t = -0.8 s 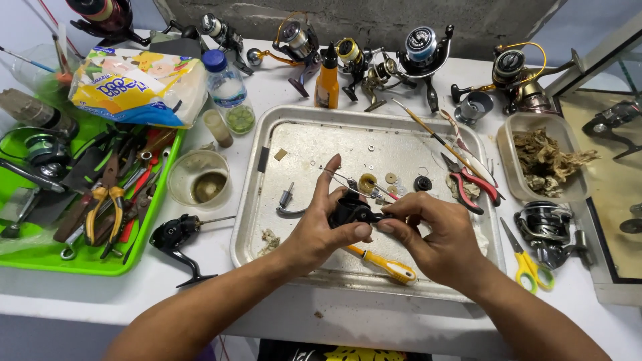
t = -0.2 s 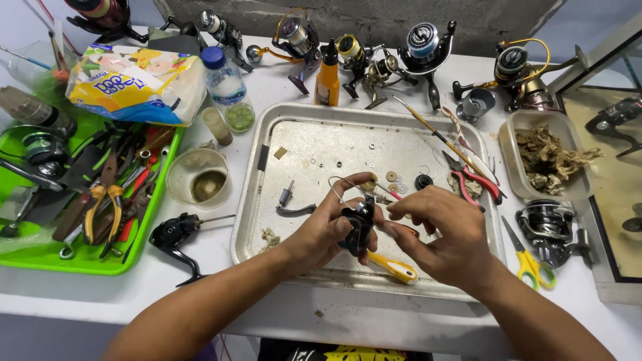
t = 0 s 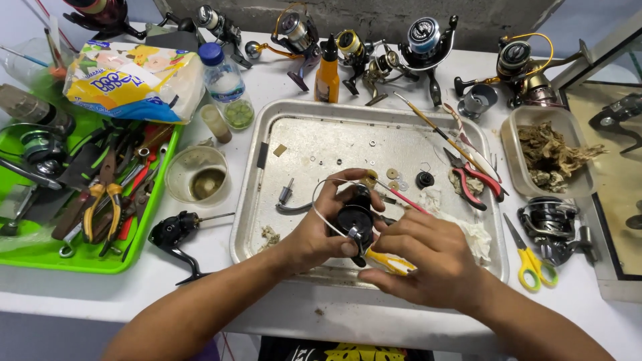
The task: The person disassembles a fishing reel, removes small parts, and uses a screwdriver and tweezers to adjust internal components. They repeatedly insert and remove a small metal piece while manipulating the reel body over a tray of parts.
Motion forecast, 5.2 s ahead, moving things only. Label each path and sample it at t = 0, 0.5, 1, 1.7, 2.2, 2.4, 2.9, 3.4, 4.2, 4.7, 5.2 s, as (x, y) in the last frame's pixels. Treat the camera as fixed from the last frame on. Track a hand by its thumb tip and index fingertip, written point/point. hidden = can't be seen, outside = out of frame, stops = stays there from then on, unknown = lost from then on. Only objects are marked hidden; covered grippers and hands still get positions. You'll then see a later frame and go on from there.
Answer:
black reel rotor with bail wire: (354, 224) (355, 225) (363, 232) (359, 235) (358, 230) (360, 228) (361, 225) (359, 232) (330, 207) (330, 203) (332, 199)
small pink-handled brush: (407, 201) (407, 201) (407, 201) (407, 201) (407, 201) (407, 201) (407, 201) (407, 201) (401, 198) (404, 173) (411, 158)
left hand: (354, 250)/(368, 176) (362, 238)/(366, 182) (376, 250)/(377, 200) (357, 211)/(368, 198) (336, 188)/(369, 193) (341, 189)/(368, 191) (345, 196)/(367, 184) (353, 211)/(369, 194) (294, 159)/(341, 172) (297, 153)/(339, 168) (302, 155)/(331, 167)
right hand: (359, 277)/(375, 247) (362, 267)/(383, 244) (383, 233)/(388, 219) (375, 235)/(379, 217) (383, 226)/(382, 212) (382, 224)/(379, 208) (389, 217)/(384, 205) (378, 226)/(381, 207) (406, 188)/(409, 181) (404, 187)/(408, 166) (402, 168)/(396, 161)

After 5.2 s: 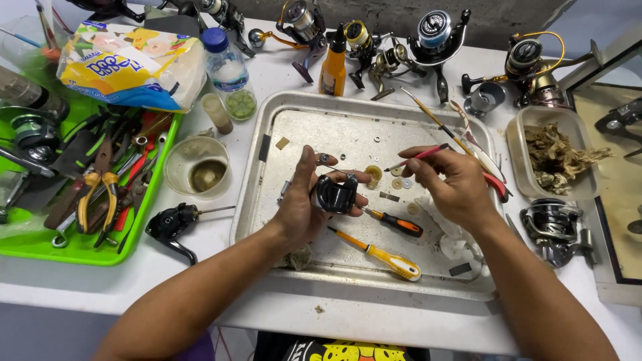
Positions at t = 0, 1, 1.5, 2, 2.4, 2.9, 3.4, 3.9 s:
black reel rotor with bail wire: (336, 194) (342, 201) (354, 221) (353, 221) (351, 215) (351, 217) (351, 220) (355, 226)
small pink-handled brush: (422, 154) (422, 158) (437, 198) (436, 201) (415, 231) (418, 233) (411, 242) (429, 235)
left hand: (308, 148)/(336, 161) (323, 158)/(340, 173) (346, 177)/(356, 190) (350, 181)/(353, 189) (350, 180)/(344, 180) (356, 186)/(341, 175) (349, 180)/(350, 188) (354, 185)/(358, 193)
right hand: (409, 165)/(403, 157) (404, 162)/(399, 158) (431, 202)/(420, 194) (425, 204)/(416, 199) (400, 227)/(401, 216) (406, 226)/(406, 220) (400, 235)/(398, 227) (418, 232)/(412, 218)

